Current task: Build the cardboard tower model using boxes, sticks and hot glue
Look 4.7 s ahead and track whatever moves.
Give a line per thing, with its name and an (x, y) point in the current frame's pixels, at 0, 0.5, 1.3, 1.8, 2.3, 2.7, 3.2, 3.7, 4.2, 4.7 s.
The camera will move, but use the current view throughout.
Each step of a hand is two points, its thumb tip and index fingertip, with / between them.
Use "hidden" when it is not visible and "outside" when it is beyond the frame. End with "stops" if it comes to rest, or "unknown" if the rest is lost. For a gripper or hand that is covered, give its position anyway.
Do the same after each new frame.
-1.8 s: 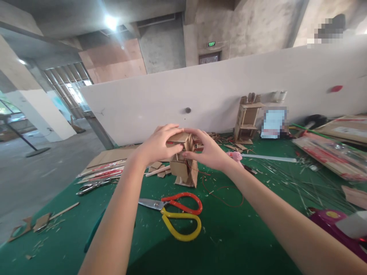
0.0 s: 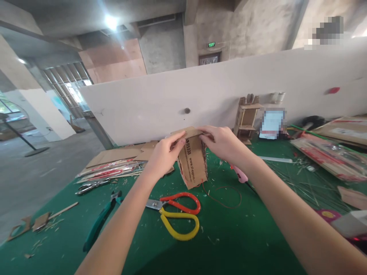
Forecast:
cardboard box tower with sticks: (193, 161) (193, 162) (182, 156) (179, 154) (178, 156) (179, 154) (182, 150) stops
square cardboard lid with hole: (192, 132) (191, 132) (212, 147) (208, 186) stops
pink hot glue gun: (240, 173) (240, 173) (240, 173) (240, 173) (225, 155) (221, 119) (206, 98) (203, 101) stops
left hand: (186, 140)/(187, 132) (186, 144)/(188, 131) (180, 148)/(176, 149) (173, 151)/(180, 146) (177, 147)/(175, 135) (186, 151)/(175, 135) (192, 155)/(187, 142) (193, 155)/(184, 138) stops
right hand: (203, 135)/(195, 131) (202, 135)/(193, 132) (231, 153)/(224, 154) (234, 186)/(235, 187) (228, 165)/(231, 166) (226, 138)/(232, 151) (214, 127)/(232, 138) (211, 127)/(228, 135) (211, 128)/(229, 136) (213, 129)/(233, 137)

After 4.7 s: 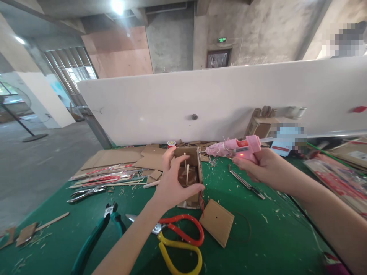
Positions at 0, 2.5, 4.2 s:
pink hot glue gun: (239, 148) (235, 148) (241, 157)
right hand: (231, 158)/(255, 170) (229, 159)/(251, 172) (234, 169)/(257, 185)

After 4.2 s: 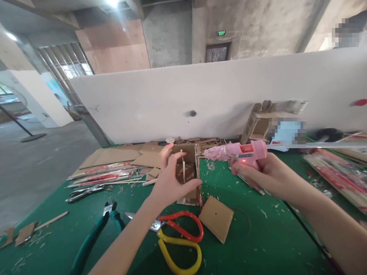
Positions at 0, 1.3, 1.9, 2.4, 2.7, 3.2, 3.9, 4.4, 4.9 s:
pink hot glue gun: (241, 153) (249, 157) (238, 147) (236, 143) (234, 143) (241, 150) (249, 161) (254, 163) (253, 163)
right hand: (233, 165)/(257, 181) (238, 169)/(262, 183) (229, 158)/(251, 174) (226, 154)/(247, 171) (225, 153)/(245, 168) (231, 161)/(253, 175) (239, 173)/(257, 189) (243, 175)/(266, 191) (242, 178)/(267, 193)

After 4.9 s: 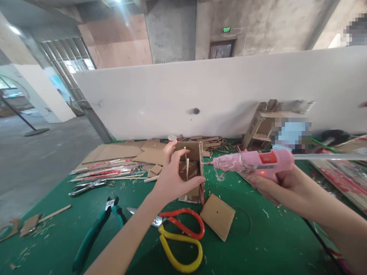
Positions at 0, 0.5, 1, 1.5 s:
pink hot glue gun: (259, 163) (258, 160) (263, 162) (268, 165)

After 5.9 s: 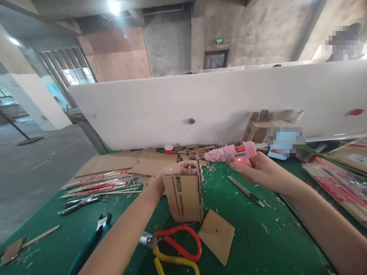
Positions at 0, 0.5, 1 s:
pink hot glue gun: (236, 154) (244, 160) (235, 150)
right hand: (229, 165)/(250, 178) (236, 172)/(262, 183) (229, 160)/(232, 173)

